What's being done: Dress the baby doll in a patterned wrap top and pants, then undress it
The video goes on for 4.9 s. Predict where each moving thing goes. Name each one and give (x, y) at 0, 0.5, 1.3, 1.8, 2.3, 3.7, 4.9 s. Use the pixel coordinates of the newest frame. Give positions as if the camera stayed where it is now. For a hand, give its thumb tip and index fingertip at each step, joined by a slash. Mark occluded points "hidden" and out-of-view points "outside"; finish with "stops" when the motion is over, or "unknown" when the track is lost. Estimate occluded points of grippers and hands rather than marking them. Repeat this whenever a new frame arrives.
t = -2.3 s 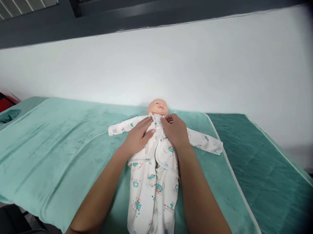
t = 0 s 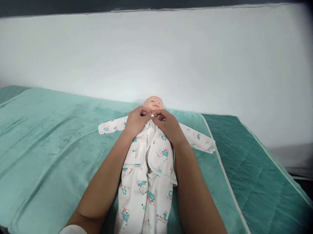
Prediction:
left hand: (150, 116)/(150, 114) (150, 118)/(153, 116) (150, 117)/(152, 116) (149, 117)/(150, 116) (144, 119)/(146, 119) (148, 128)/(149, 131) (147, 135)/(150, 136)
right hand: (153, 118)/(152, 115) (157, 114)/(155, 118) (156, 115)/(153, 118) (158, 113)/(155, 118) (154, 125)/(149, 121) (155, 132)/(154, 131) (149, 139)/(150, 133)

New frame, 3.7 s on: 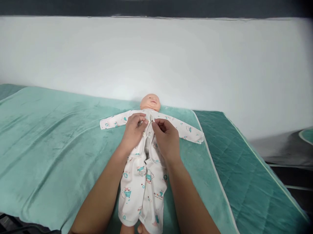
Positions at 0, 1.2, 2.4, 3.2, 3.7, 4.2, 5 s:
left hand: (147, 121)/(148, 124) (146, 127)/(149, 128) (147, 138)/(145, 139) (137, 123)/(134, 128) (138, 123)/(135, 128) (138, 124)/(135, 128) (147, 132)/(144, 134)
right hand: (153, 123)/(152, 123) (148, 130)/(149, 125) (152, 141)/(154, 145) (148, 143)/(144, 139) (147, 143)/(142, 147) (154, 147)/(147, 152) (150, 142)/(159, 148)

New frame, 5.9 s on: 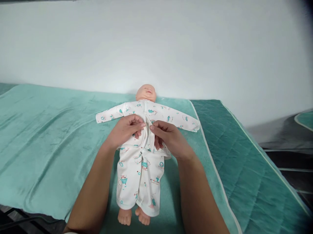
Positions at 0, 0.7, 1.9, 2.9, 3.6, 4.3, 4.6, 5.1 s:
white patterned baby top: (145, 122) (144, 122) (144, 122) (143, 123) (143, 126) (143, 125) (144, 127) (142, 132)
left hand: (149, 124)/(144, 126) (145, 124)/(143, 127) (147, 128)/(143, 131) (145, 132)/(142, 128) (145, 109)/(150, 104) (143, 110)/(150, 106) (143, 113)/(147, 110) (120, 150)/(125, 141)
right hand: (150, 126)/(154, 136) (146, 123)/(149, 137) (143, 130)/(147, 131) (148, 124)/(150, 124) (147, 122)/(145, 111) unknown

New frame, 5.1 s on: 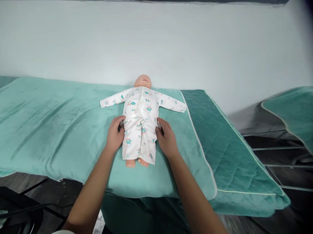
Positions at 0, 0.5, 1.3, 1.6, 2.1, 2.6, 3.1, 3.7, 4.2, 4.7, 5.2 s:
left hand: (124, 124)/(127, 117) (121, 124)/(120, 124) (125, 159)/(127, 159) (121, 164)/(124, 167) (125, 166)/(130, 168) (121, 169)/(126, 163) (138, 164)/(146, 157) (142, 160)/(143, 160) (135, 162)/(139, 161) (144, 151)/(150, 143) (137, 143)/(142, 134)
right hand: (157, 128)/(155, 118) (164, 129)/(162, 123) (136, 160)/(134, 159) (135, 169)/(131, 170) (132, 164)/(129, 162) (139, 169)/(133, 167) (152, 162)/(150, 159) (151, 163)/(149, 160) (154, 167)/(153, 170) (152, 169)/(153, 173) (154, 171)/(155, 174)

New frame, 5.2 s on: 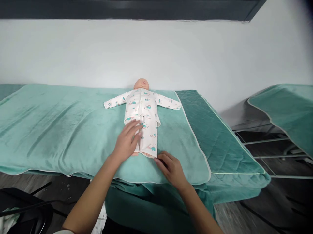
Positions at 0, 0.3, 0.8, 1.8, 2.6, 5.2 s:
left hand: (140, 134)/(145, 127) (128, 124)/(132, 122) (107, 108)/(106, 100) (105, 113)/(101, 107) (73, 124)/(71, 119) unknown
right hand: (156, 159)/(157, 162) (169, 136)/(168, 139) (180, 110)/(182, 106) (176, 111)/(182, 107) (207, 125)/(208, 120) (137, 155)/(131, 128)

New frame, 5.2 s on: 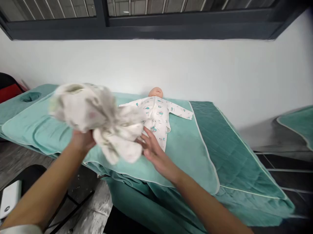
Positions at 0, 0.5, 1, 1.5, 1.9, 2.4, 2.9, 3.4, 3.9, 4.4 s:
crumpled cream baby clothes: hidden (170, 140) (195, 143) (214, 145) stops
right hand: (150, 147)/(146, 127) (170, 130)/(166, 121) unknown

